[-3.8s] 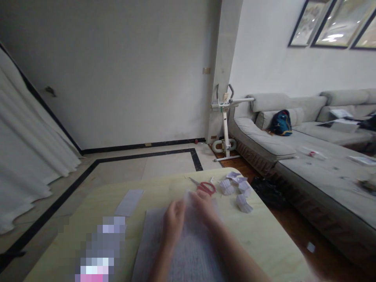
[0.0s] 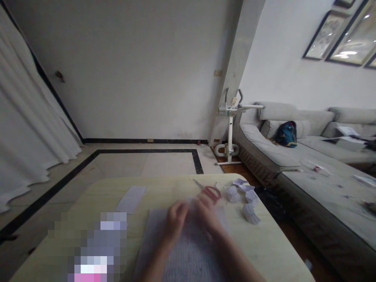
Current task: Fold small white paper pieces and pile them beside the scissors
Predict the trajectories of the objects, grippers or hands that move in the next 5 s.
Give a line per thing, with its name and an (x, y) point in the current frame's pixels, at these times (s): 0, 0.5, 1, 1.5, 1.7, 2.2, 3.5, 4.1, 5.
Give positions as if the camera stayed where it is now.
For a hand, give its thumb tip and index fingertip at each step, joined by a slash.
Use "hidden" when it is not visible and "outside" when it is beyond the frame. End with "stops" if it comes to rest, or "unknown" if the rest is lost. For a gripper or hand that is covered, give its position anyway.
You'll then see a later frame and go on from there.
left hand: (189, 203)/(189, 210) (190, 206)/(190, 213) (190, 204)/(191, 210) (192, 210)/(192, 196) (194, 211)/(195, 197) (191, 208)/(193, 198) (187, 202)/(188, 201) (185, 201)/(186, 203) (184, 201)/(187, 203)
right hand: (194, 201)/(197, 207) (194, 204)/(198, 213) (194, 203)/(198, 212) (196, 199)/(198, 208) (194, 200)/(195, 209) (195, 203)/(195, 207) (194, 202)/(192, 204) (195, 202)/(193, 201) (193, 204)/(192, 207)

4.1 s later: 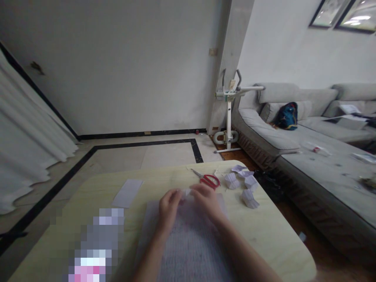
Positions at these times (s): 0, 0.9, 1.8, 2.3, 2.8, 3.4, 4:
left hand: (181, 191)/(183, 193) (180, 191)/(184, 192) (186, 194)/(187, 196) (185, 194)/(188, 197) (184, 194)/(186, 198) stops

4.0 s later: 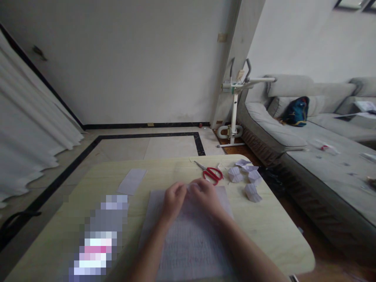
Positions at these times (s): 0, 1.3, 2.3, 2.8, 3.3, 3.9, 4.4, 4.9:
left hand: (186, 187)/(188, 191) (185, 182)/(186, 185) (188, 184)/(189, 184) (190, 185)/(193, 187) stops
right hand: (194, 188)/(191, 187) (194, 185)/(192, 182) (195, 183)/(192, 185) (197, 184)/(194, 186) (197, 184)/(194, 187) (194, 182)/(191, 185) (194, 183)/(192, 186) (196, 181)/(198, 186)

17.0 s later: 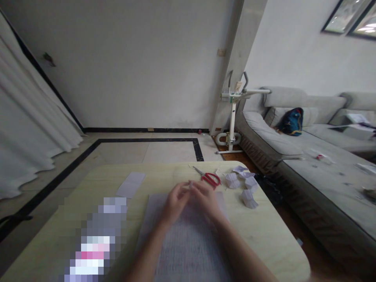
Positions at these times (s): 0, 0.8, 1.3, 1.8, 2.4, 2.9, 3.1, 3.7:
left hand: (191, 190)/(190, 183) (185, 191)/(188, 186) (186, 189)/(189, 187) (189, 190)/(187, 182) (187, 187)/(189, 187) (187, 187)/(189, 188) (188, 188)/(189, 188) (186, 188)/(187, 192)
right hand: (192, 187)/(187, 187) (191, 192)/(189, 185) (195, 192)/(191, 189) (191, 188)/(190, 190) (192, 187)/(190, 190) (189, 188)/(190, 193) (189, 189)/(190, 194) (187, 192)/(192, 201)

